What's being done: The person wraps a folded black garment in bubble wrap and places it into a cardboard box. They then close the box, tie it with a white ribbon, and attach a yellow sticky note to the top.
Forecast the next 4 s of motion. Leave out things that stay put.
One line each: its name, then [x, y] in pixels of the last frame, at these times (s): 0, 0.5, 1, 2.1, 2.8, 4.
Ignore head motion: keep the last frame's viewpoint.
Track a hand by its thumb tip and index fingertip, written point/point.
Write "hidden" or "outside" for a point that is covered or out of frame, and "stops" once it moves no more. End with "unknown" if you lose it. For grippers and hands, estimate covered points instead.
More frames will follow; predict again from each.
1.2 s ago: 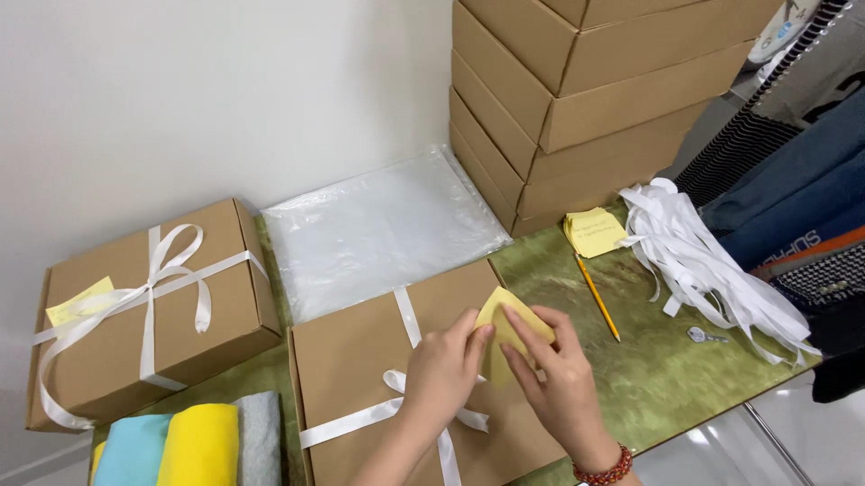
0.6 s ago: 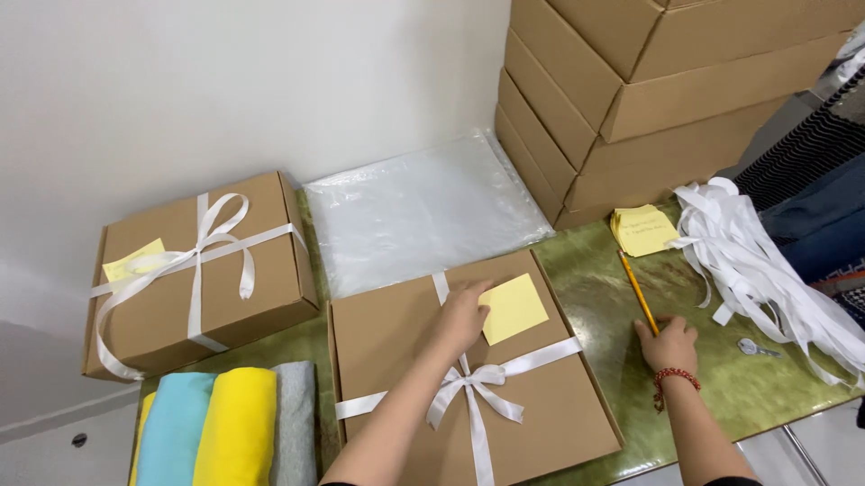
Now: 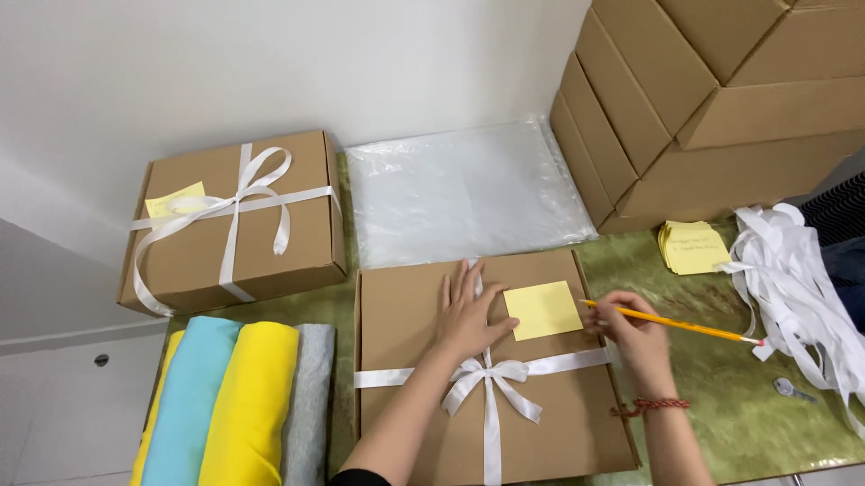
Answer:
yellow pencil: [672, 323] [573, 272] [575, 278] [572, 276] [554, 274] [554, 275]
left hand: [516, 323]/[504, 288] [513, 324]/[493, 283] [494, 302]/[474, 256] [478, 374]/[470, 367] [505, 317]/[477, 262] [502, 316]/[473, 262]
right hand: [600, 306]/[602, 302] [509, 273]/[520, 286] [517, 271]/[523, 287] [510, 268]/[518, 284] [501, 283]/[508, 294] [507, 283]/[510, 298]

